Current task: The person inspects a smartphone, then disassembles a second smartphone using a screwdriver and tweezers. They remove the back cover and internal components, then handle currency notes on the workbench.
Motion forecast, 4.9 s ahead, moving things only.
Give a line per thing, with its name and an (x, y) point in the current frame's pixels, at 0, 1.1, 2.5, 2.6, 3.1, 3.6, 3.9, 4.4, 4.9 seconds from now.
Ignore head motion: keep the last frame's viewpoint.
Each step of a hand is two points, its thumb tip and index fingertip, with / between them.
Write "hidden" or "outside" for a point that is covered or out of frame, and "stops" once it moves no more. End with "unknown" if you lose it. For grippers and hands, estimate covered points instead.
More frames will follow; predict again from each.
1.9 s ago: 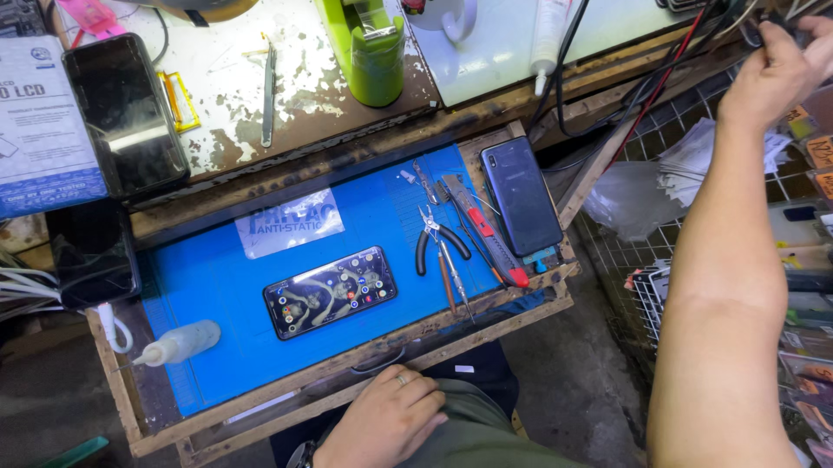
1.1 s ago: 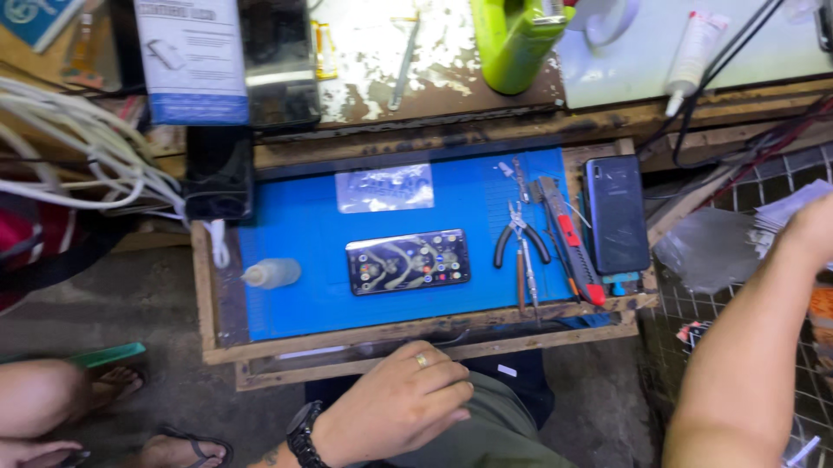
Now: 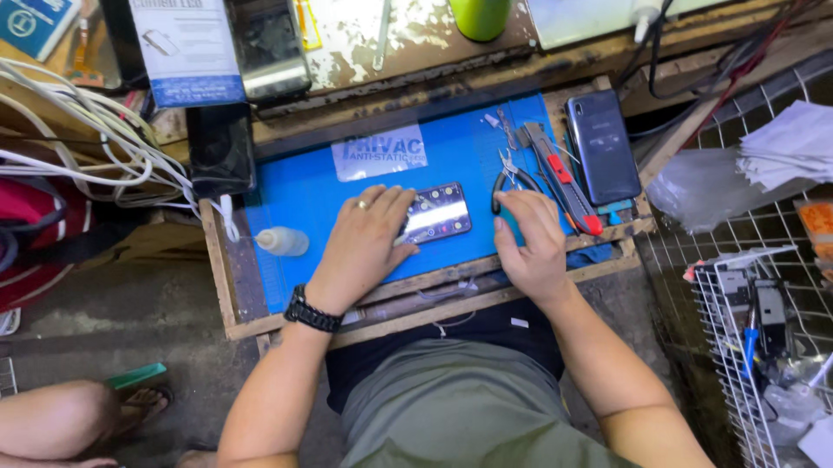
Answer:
black smartphone with cracked screen: (419, 217) (425, 211) (427, 220) (426, 220) (426, 221) (423, 219) (423, 219) (411, 219) (398, 214)
left hand: (414, 253)/(413, 194) (454, 246)/(404, 192) (423, 264)/(399, 201) (423, 265)/(399, 202) (417, 262)/(398, 199) (416, 263)/(397, 198) (417, 264)/(395, 198) (402, 260)/(380, 193) (388, 247)/(367, 188)
right hand: (499, 222)/(502, 197) (455, 217)/(441, 201) (464, 200)/(441, 192) (465, 201)/(442, 194) (464, 212)/(437, 196) (464, 206)/(439, 193) (464, 195)/(438, 188) (449, 212)/(439, 181) (441, 220)/(432, 197)

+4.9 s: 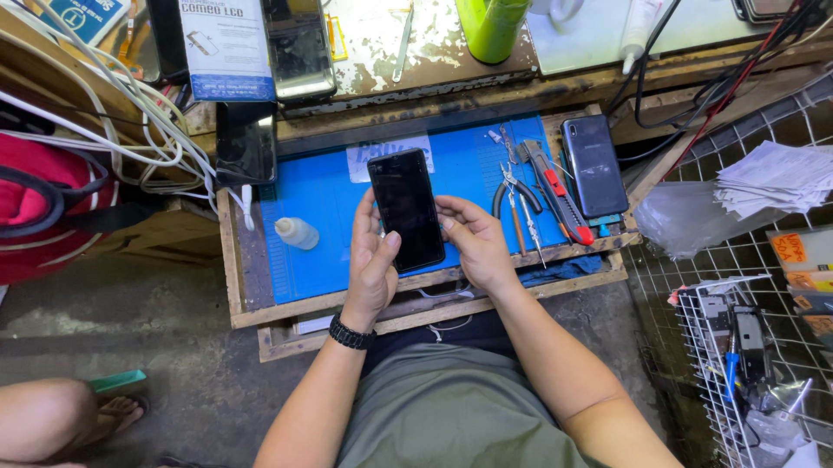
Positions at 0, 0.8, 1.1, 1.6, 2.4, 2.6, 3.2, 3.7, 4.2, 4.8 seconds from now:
left hand: (398, 235)/(379, 183) (388, 235)/(379, 185) (386, 238)/(380, 188) (390, 239)/(383, 189) (395, 240)/(385, 190) (389, 240)/(382, 191) (388, 241)/(380, 191) (379, 238)/(382, 190) stops
right hand: (445, 220)/(438, 198) (444, 228)/(440, 200) (443, 230)/(442, 197) (439, 234)/(438, 188) (441, 235)/(438, 188) (439, 238)/(436, 190) (438, 236)/(433, 190) (429, 245)/(439, 180) (431, 224)/(440, 183) (424, 244)/(427, 195)

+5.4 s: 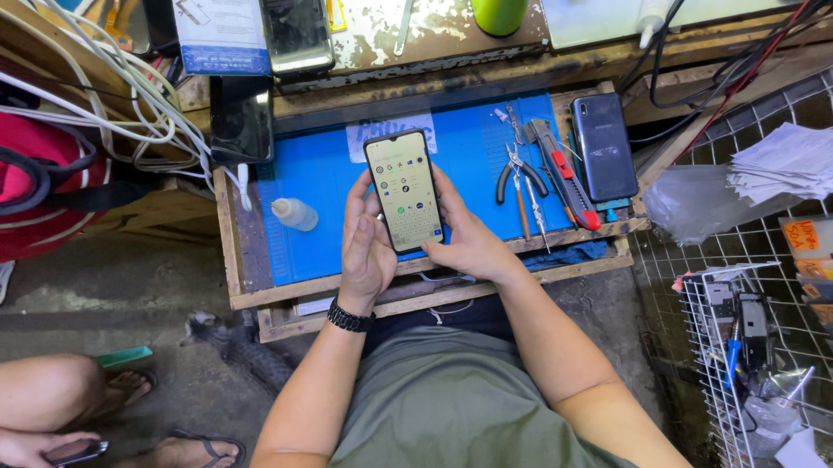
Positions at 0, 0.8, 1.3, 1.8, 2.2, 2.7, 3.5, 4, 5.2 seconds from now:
right hand: (424, 248)/(430, 164) (425, 233)/(431, 176) (430, 231)/(427, 184) stops

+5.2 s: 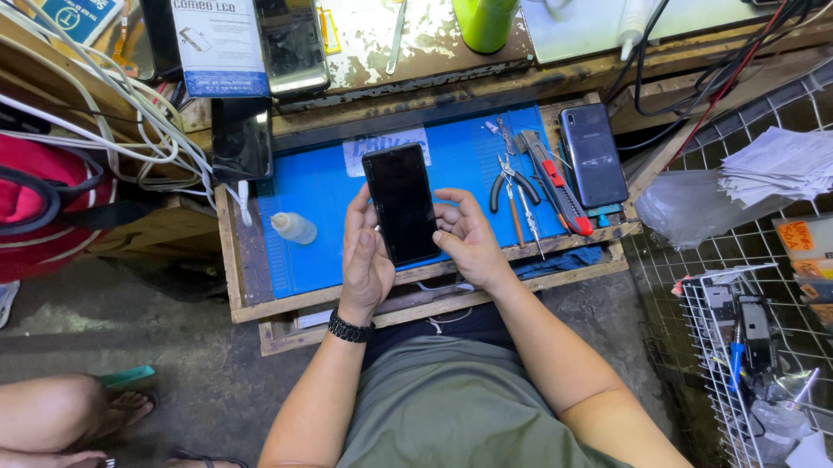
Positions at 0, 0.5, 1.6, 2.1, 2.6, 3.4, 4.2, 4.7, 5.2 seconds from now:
left hand: (366, 228)/(373, 179) (362, 229)/(372, 180) (363, 229)/(374, 180) (364, 228)/(373, 180) (367, 229)/(374, 181) (369, 229)/(374, 181) (374, 233)/(381, 182) (378, 234)/(387, 182) (357, 207)/(372, 174)
right hand: (435, 237)/(433, 193) (433, 238)/(432, 195) (436, 239)/(434, 193) (435, 238)/(431, 195) (437, 236)/(431, 197) (439, 237)/(432, 198) (432, 240)/(426, 197) (432, 239)/(448, 172) (436, 231)/(436, 188)

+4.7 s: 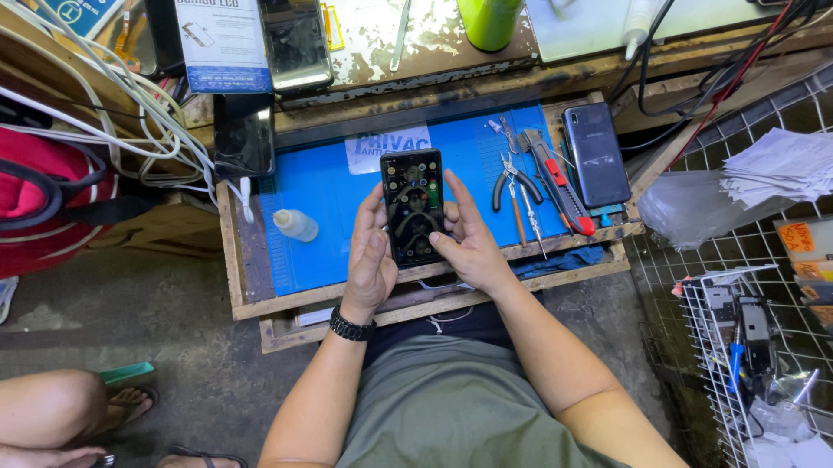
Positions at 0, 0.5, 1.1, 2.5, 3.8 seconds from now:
black smartphone with cracked screen: (415, 209) (398, 198) (407, 194) (428, 200) (432, 201)
left hand: (378, 233)/(387, 181) (357, 205)/(372, 173) (400, 173)/(408, 160) (414, 226)/(425, 146) (448, 349)/(457, 345)
right hand: (432, 238)/(448, 171) (436, 230)/(436, 187) (445, 223)/(445, 185) (492, 231)/(526, 185) (423, 328)/(418, 318)

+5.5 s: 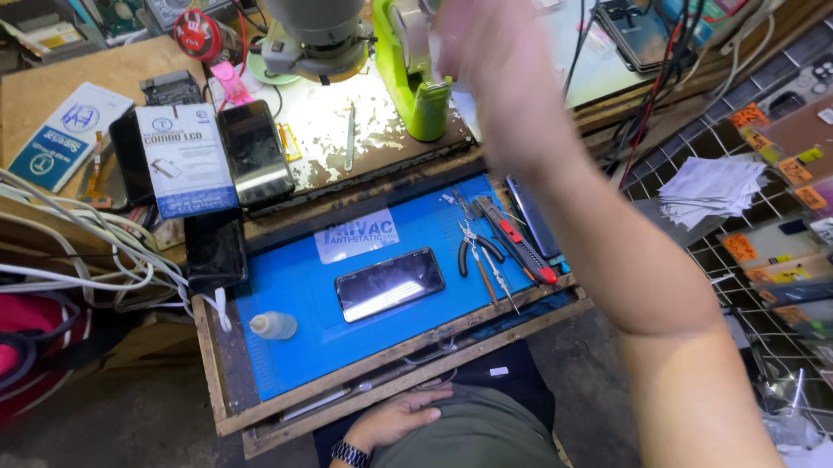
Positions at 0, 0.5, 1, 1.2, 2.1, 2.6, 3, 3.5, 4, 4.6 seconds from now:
black smartphone with cracked screen: (389, 285) (389, 285) (389, 285) (389, 285) (389, 285) (389, 285) (389, 285) (370, 283) stops
wooden drawer with odds and ends: (423, 369) (423, 369) (423, 369) (422, 349) hidden hidden hidden hidden hidden hidden
left hand: (438, 410)/(451, 392) (430, 414)/(439, 392) (434, 399)/(442, 378) (437, 405)/(446, 383) (417, 367)/(412, 357) (430, 375)/(424, 351) (381, 340)/(376, 318) (362, 325)/(346, 303) (351, 331)/(341, 315) (365, 332)/(348, 316)
right hand: (398, 142)/(384, 102) (417, 450)/(404, 435) (469, 389)/(453, 371) (475, 385)/(465, 364) (708, 352)/(712, 341) (693, 329)/(734, 327) (603, 257)/(613, 243) (377, 290)/(369, 275) (385, 284)/(379, 273) (388, 284)/(384, 273)

